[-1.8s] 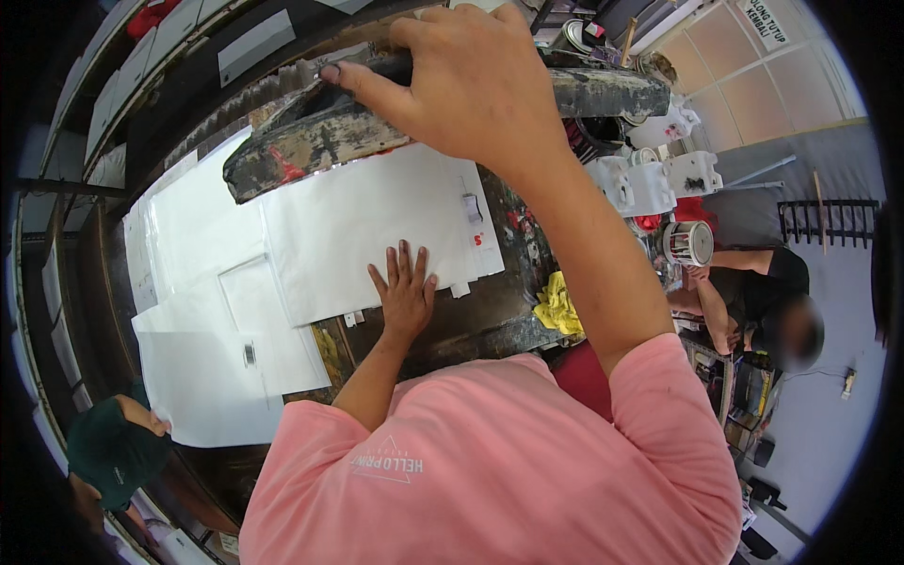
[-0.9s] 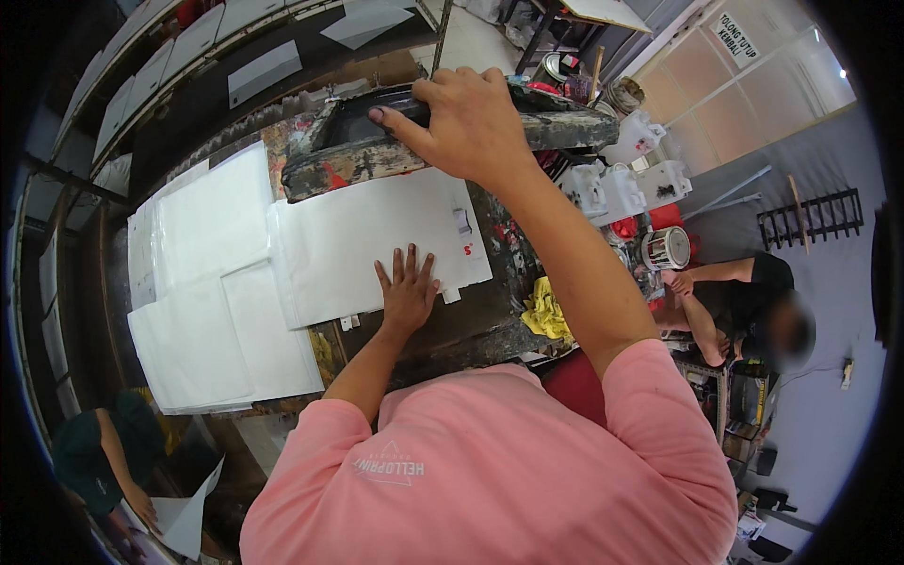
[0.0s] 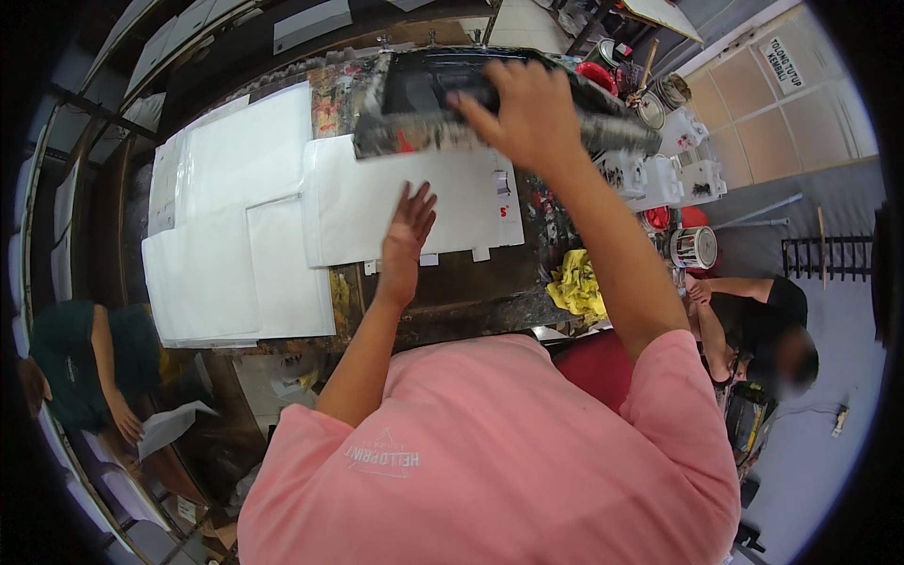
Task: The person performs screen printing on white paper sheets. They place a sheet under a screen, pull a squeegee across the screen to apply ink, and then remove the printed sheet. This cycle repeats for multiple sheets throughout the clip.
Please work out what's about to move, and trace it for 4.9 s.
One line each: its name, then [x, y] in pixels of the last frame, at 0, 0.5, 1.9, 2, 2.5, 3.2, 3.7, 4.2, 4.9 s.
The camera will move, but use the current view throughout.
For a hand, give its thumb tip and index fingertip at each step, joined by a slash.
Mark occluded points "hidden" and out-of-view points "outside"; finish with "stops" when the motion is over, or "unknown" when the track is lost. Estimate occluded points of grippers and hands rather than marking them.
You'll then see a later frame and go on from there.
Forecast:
ink-stained screen printing frame: [494, 106] [474, 151] [482, 68] [486, 59] [503, 88] [496, 90] stops
small black squeegee: [487, 96] [482, 229] [485, 16] [487, 12] [484, 62] [465, 51] [477, 70] [468, 53] [476, 58]
white sheet: [417, 201] [417, 201] [413, 183] [415, 176] [294, 202] [128, 364] stops
white sheet: hidden hidden hidden hidden [436, 181] [424, 194] [425, 200] [420, 203] [415, 203]
left hand: [397, 219]/[407, 184] [372, 244]/[409, 261] [402, 261]/[352, 237] [399, 235]/[353, 211] [369, 240]/[356, 211] [457, 246]/[454, 220] [468, 240]/[465, 213] [453, 228]/[452, 208] [469, 247]/[460, 215]
right hand: [459, 105]/[488, 71] [479, 238]/[468, 219] [441, 18]/[474, 7] [446, 14]/[476, 6] [444, 62]/[483, 46] [431, 52]/[477, 43] [441, 70]/[483, 60] [437, 54]/[476, 41] [439, 62]/[481, 52]

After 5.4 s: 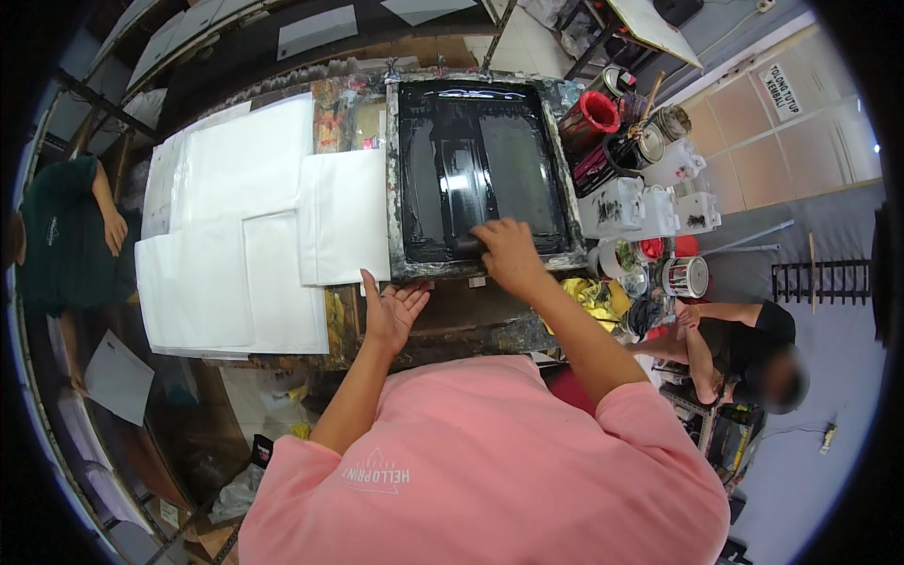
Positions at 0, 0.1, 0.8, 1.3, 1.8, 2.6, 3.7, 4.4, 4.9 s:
ink-stained screen printing frame: [480, 174] [477, 176] [477, 176] [494, 118] [482, 86] [511, 111] [526, 117] [512, 110] [500, 152]
small black squeegee: [480, 244] [480, 257] [475, 191] [499, 110] [510, 53] [490, 87] [489, 94] [491, 85] [488, 172]
white sheet: [350, 218] [350, 218] [350, 218] [350, 218] [405, 212] [110, 271] stops
white sheet: hidden hidden hidden hidden hidden [418, 224] [416, 236] [414, 231] [347, 220]
left hand: [357, 266]/[408, 271] [362, 267]/[407, 280] [370, 277]/[406, 287] [402, 254]/[381, 219] [409, 262]/[359, 233] [477, 246]/[464, 236] [450, 269]/[441, 240] [451, 272]/[444, 243] [351, 260]/[391, 213]
right hand: [488, 256]/[478, 229] [481, 273]/[471, 248] [469, 210]/[463, 189] [464, 111]/[505, 105] [468, 50]/[507, 42] [453, 89]/[496, 76] [455, 94]/[496, 85] [458, 86]/[496, 75] [463, 182]/[488, 147]

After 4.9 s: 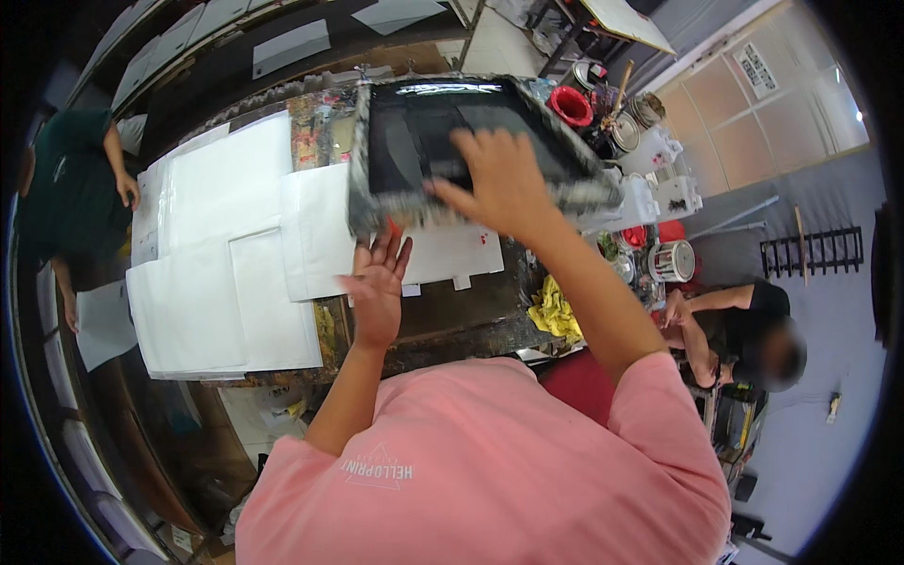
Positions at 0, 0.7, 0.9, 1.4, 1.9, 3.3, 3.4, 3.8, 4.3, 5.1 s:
ink-stained screen printing frame: [473, 151] [453, 177] [453, 177] [453, 130] [460, 101] [471, 116] [474, 114] [457, 173] [449, 180] [467, 126]
small black squeegee: [463, 172] [440, 178] [443, 163] [478, 131] [474, 76] [458, 82] [463, 83] [463, 243] [447, 205] [477, 126]
white sheet: [388, 247] [388, 247] [388, 247] [388, 247] [387, 220] [97, 251] stops
white sheet: hidden hidden hidden hidden hidden [405, 231] [396, 223] [330, 230] stops
left hand: [335, 270]/[372, 221] [354, 282]/[392, 295] [353, 283]/[389, 293] [364, 243]/[351, 225] [320, 269]/[313, 268] [455, 279]/[447, 248] [456, 266]/[436, 232] [349, 281]/[398, 281] [355, 290]/[395, 299] [385, 237]/[373, 210]
right hand: [440, 184]/[462, 147] [442, 186]/[433, 169] [448, 181]/[437, 167] [447, 139]/[476, 119] [435, 80]/[471, 66] [423, 86]/[465, 70] [423, 92]/[462, 73] [471, 253]/[458, 231] [446, 215]/[436, 200] [443, 128]/[479, 116]

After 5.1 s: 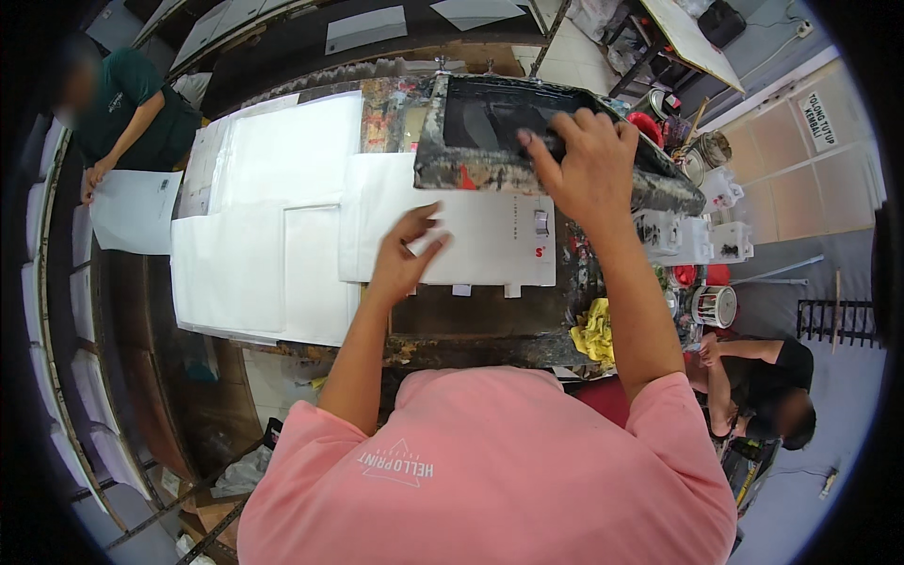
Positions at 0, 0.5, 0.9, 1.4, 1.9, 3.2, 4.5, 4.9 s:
ink-stained screen printing frame: [544, 141] [558, 123] [562, 137] [567, 137] [574, 110] [518, 185] stops
small black squeegee: [555, 144] [546, 88] [545, 110] [545, 107] [537, 59] [510, 107] [502, 186] [520, 245]
white sheet: [452, 226] [461, 225] [371, 215] [179, 121] stops
white sheet: hidden hidden [522, 229] [468, 229] [469, 222] [389, 219] stops
left hand: [445, 236]/[437, 207] [370, 243]/[363, 251] [277, 220]/[255, 217] [490, 270]/[479, 239] [499, 272]/[497, 245] [414, 288]/[444, 293] [414, 282]/[437, 304] [417, 276]/[448, 286]
right hand: [522, 141]/[558, 134] [515, 82]/[554, 81] [515, 106]/[551, 99] [515, 106]/[550, 96] [520, 47]/[558, 60] [504, 117]/[496, 104] [503, 190]/[495, 175] [510, 253]/[508, 232]

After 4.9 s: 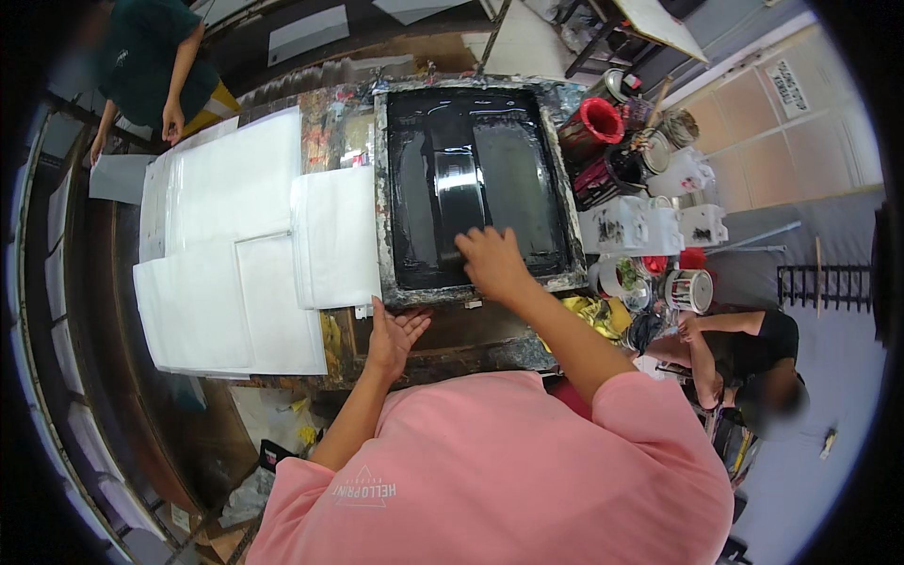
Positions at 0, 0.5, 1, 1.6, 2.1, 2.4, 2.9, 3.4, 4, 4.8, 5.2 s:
ink-stained screen printing frame: [476, 188] [498, 146] [496, 110] [502, 140] [492, 128] [493, 134] [485, 163] [483, 162] [476, 192] [469, 186] [480, 164]
small black squeegee: [476, 251] [474, 140] [493, 69] [480, 114] [475, 82] [483, 95] [486, 150] [487, 141] [474, 256] [470, 215] [493, 173]
white sheet: [338, 237] [412, 250] [390, 231] [116, 130] stops
white sheet: hidden hidden hidden [411, 230] [407, 238] [408, 230] [398, 233] [403, 233] [339, 238] stops
left hand: [372, 296]/[408, 298] [387, 287]/[347, 259] [365, 261]/[328, 242] [446, 284]/[444, 257] [447, 289]/[442, 261] [451, 288]/[444, 259] [434, 289]/[415, 260] [435, 288]/[420, 260] [344, 295]/[395, 292] [363, 299]/[397, 300] [393, 263]/[382, 246]
right hand: [467, 261]/[463, 239] [435, 142]/[487, 122] [455, 72]/[493, 56] [439, 121]/[488, 95] [442, 75]/[491, 74] [446, 88]/[488, 82] [447, 157]/[492, 138] [448, 147]/[493, 128] [477, 269]/[465, 243] [465, 231]/[461, 209] [462, 175]/[503, 158]

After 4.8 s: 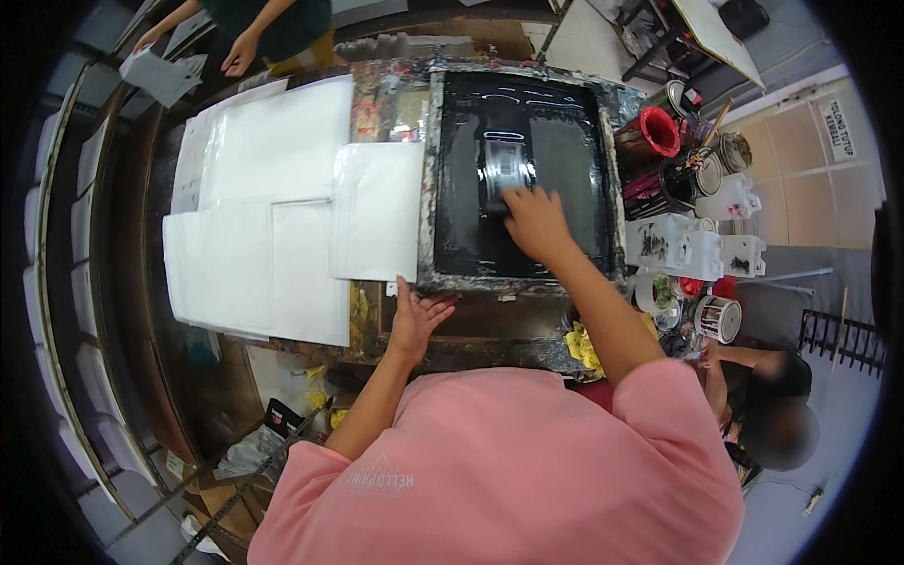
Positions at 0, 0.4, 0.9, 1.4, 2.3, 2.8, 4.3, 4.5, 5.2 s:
ink-stained screen printing frame: [520, 177] [540, 158] [546, 120] [562, 142] [562, 135] [553, 135] [528, 169] [546, 140] [560, 116]
small black squeegee: [517, 206] [553, 170] [568, 100] [549, 119] [543, 92] [555, 94] [529, 234] [550, 152] [561, 90]
white sheet: [381, 212] [381, 212] [451, 222] [354, 221] [79, 153] stops
white sheet: hidden hidden hidden [492, 245] [461, 228] [450, 219] [372, 219] [372, 219] [437, 211]
left hand: [398, 276]/[431, 282] [434, 245]/[424, 226] [379, 242]/[374, 253] [364, 218]/[338, 193] [498, 273]/[499, 244] [501, 278]/[502, 250] [392, 282]/[436, 255] [446, 262]/[415, 216] [394, 226]/[352, 202]
right hand: [509, 222]/[509, 199] [520, 168]/[565, 156] [518, 94]/[569, 88] [511, 115]/[563, 107] [505, 90]/[559, 84] [511, 94]/[561, 80] [505, 240]/[534, 213] [512, 148]/[559, 140] [514, 88]/[566, 81]

